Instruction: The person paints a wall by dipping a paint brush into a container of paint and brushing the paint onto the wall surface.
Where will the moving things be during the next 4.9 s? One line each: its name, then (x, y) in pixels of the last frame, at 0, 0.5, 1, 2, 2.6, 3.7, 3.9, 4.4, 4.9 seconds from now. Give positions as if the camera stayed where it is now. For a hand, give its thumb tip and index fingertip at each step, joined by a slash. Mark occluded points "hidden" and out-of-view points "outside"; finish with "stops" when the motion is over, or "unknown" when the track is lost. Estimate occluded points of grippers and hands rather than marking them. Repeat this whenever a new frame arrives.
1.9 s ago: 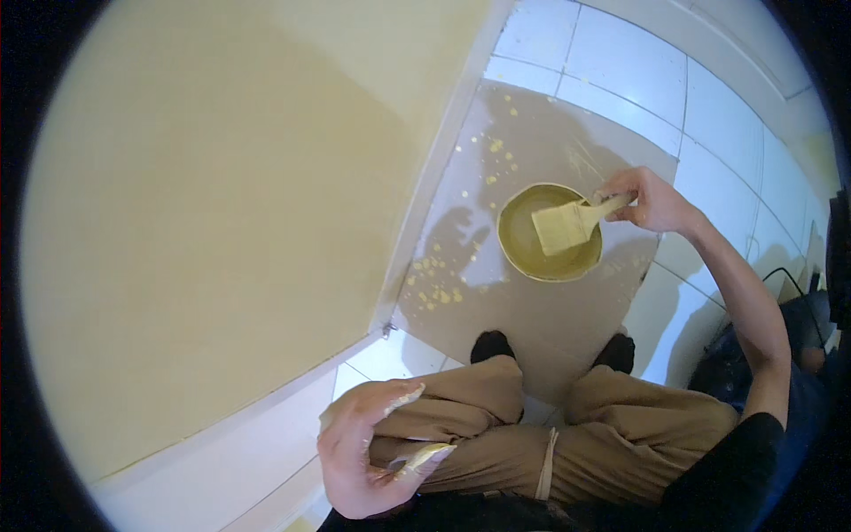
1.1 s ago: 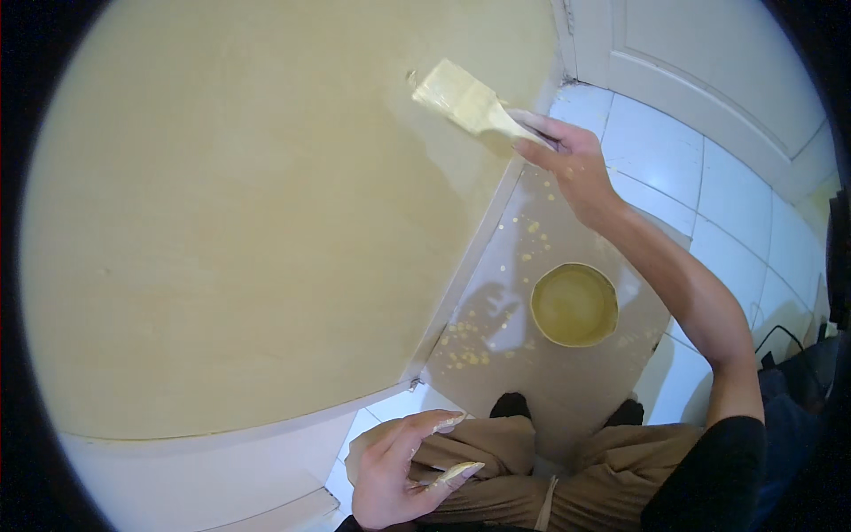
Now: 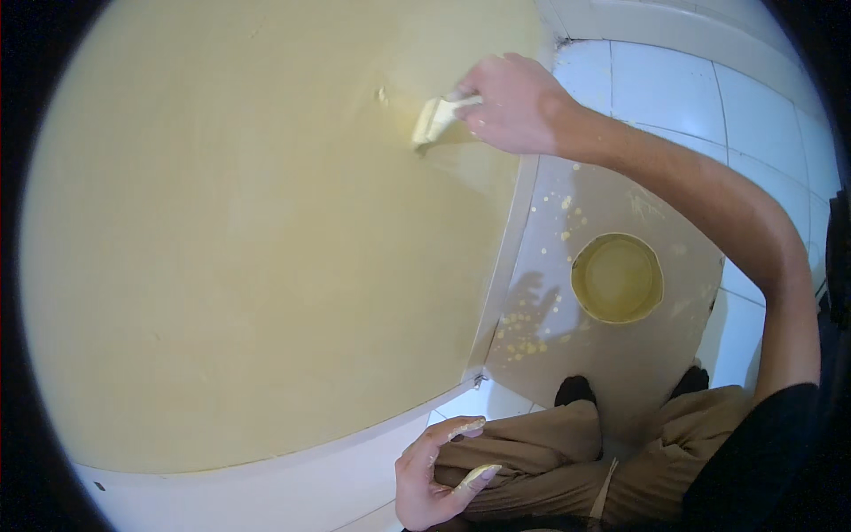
paint brush coated in yellow paint: (437, 116) (397, 70) (518, 161) (528, 175) (429, 131) (525, 188) (516, 183) (498, 168) (498, 177)
left hand: (499, 466)/(475, 423) (499, 463)/(477, 423) (489, 456)/(461, 417) stops
right hand: (472, 114)/(470, 105) (453, 76)/(443, 64) (554, 168)/(545, 155) (553, 190)/(547, 176) (479, 158)/(457, 128) (556, 200)/(535, 186) (546, 192)/(526, 183) (539, 191)/(517, 171) (527, 189)/(505, 176)

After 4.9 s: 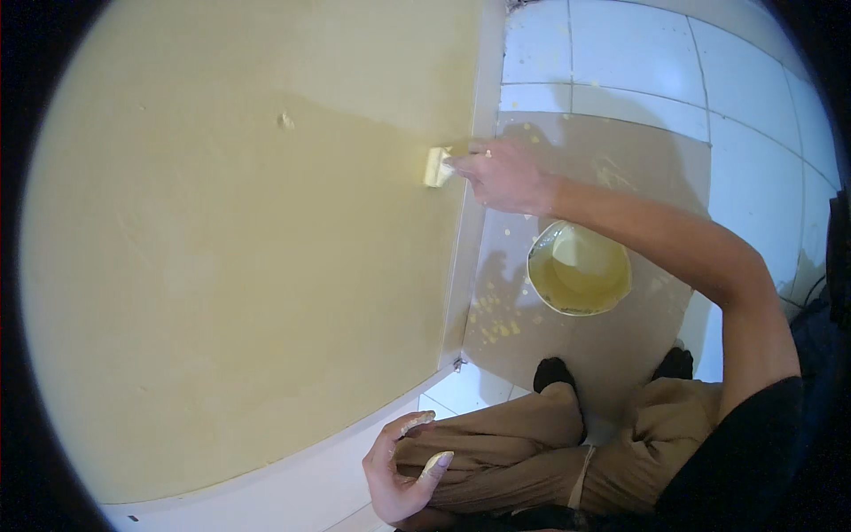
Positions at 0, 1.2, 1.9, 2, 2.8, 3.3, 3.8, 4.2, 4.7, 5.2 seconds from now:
paint brush coated in yellow paint: (441, 166) (370, 124) (423, 163) (392, 152) (456, 165) (413, 134) (449, 177) (370, 134) (472, 172) (327, 114)
right hand: (475, 175)/(450, 163) (441, 153)/(405, 134) (460, 169)/(439, 162) (440, 157)/(411, 150) (497, 171)/(482, 164) (453, 140)/(437, 131) (477, 178)/(473, 169) (433, 154)/(415, 142) (500, 174)/(492, 169) (379, 121)/(378, 114)

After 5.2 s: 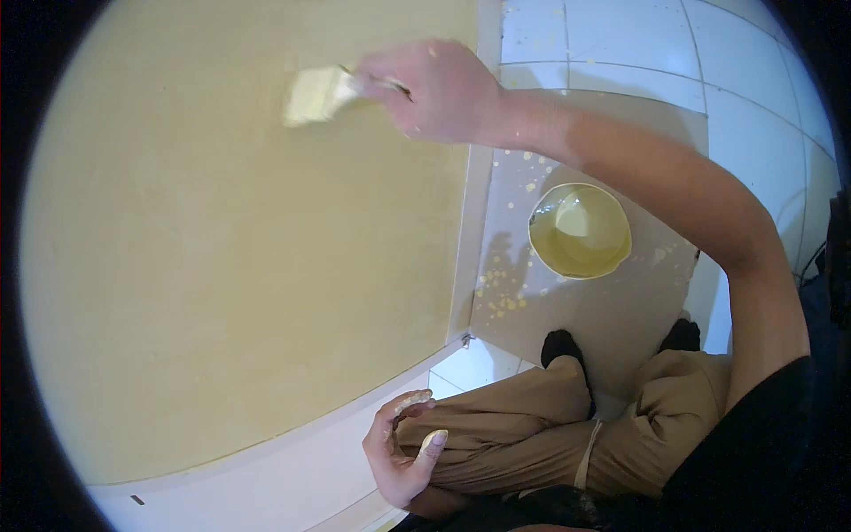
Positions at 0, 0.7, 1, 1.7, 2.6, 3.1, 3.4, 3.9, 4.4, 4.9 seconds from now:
paint brush coated in yellow paint: (332, 92) (369, 115) (452, 138) (397, 93) (539, 194) (578, 231) (571, 213) (597, 221) (606, 226) (606, 229)
left hand: (440, 431)/(413, 397) (445, 427)/(419, 395) (446, 427)/(420, 393) (451, 427)/(422, 389) (385, 473)/(335, 389) (348, 420)/(357, 356) (370, 408)/(387, 352) (349, 397)/(364, 364) (322, 424)/(315, 395) (314, 452)/(280, 441)
right hand: (379, 95)/(378, 90) (415, 118)/(409, 113) (487, 142)/(475, 137) (442, 94)/(436, 81) (589, 237)/(596, 234) (586, 228)/(588, 222) (592, 220)/(594, 212) (624, 213)/(635, 216) (639, 212)/(629, 216) (641, 218)/(630, 219)

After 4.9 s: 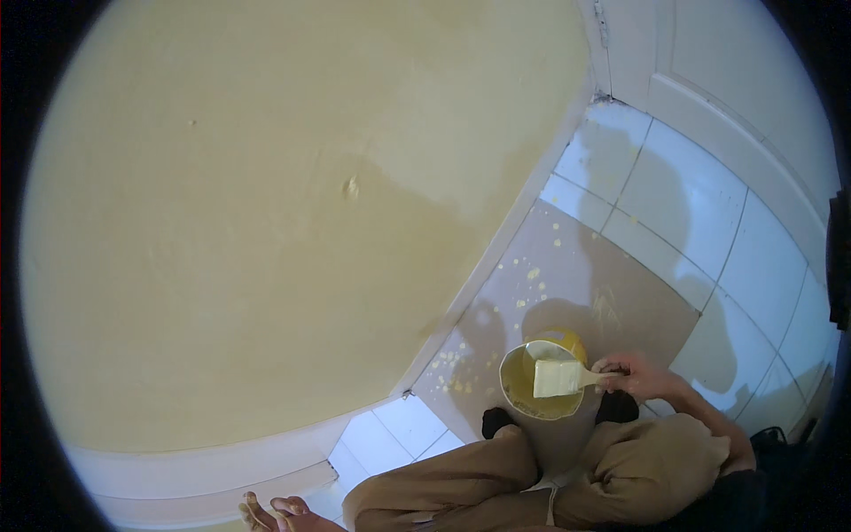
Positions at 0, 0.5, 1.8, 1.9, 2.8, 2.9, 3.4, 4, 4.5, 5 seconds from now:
paint brush coated in yellow paint: (568, 378) (560, 314) (417, 162) (420, 163) (476, 198) (498, 209) (439, 180) (397, 154) (513, 217) (462, 178)
left hand: (283, 498)/(249, 479) (309, 486)/(272, 468) (269, 500)/(251, 469) (265, 508)/(250, 474) (291, 500)/(265, 478) (293, 500)/(269, 478) (279, 489)/(263, 463) (282, 499)/(269, 480) (292, 502)/(277, 479) (291, 499)/(260, 477)
right hand: (600, 383)/(591, 378) (592, 330)/(580, 316) (440, 185)/(450, 190) (440, 185)/(452, 191) (496, 217)/(506, 224) (518, 227)/(528, 233) (449, 195)/(477, 200) (430, 175)/(450, 183) (527, 225)/(538, 231) (475, 188)/(502, 206)

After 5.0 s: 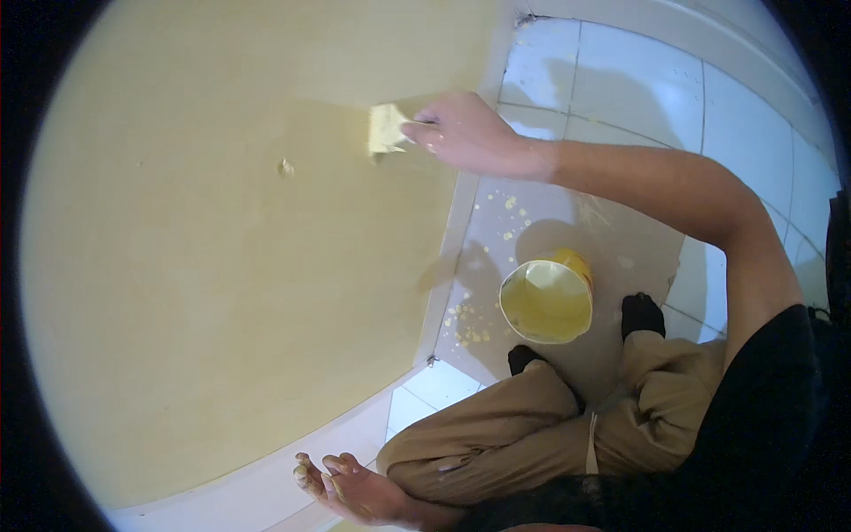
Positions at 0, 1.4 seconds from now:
paint brush coated in yellow paint: (394, 128) (397, 151)
right hand: (406, 131)/(442, 141) (412, 154)/(439, 166)

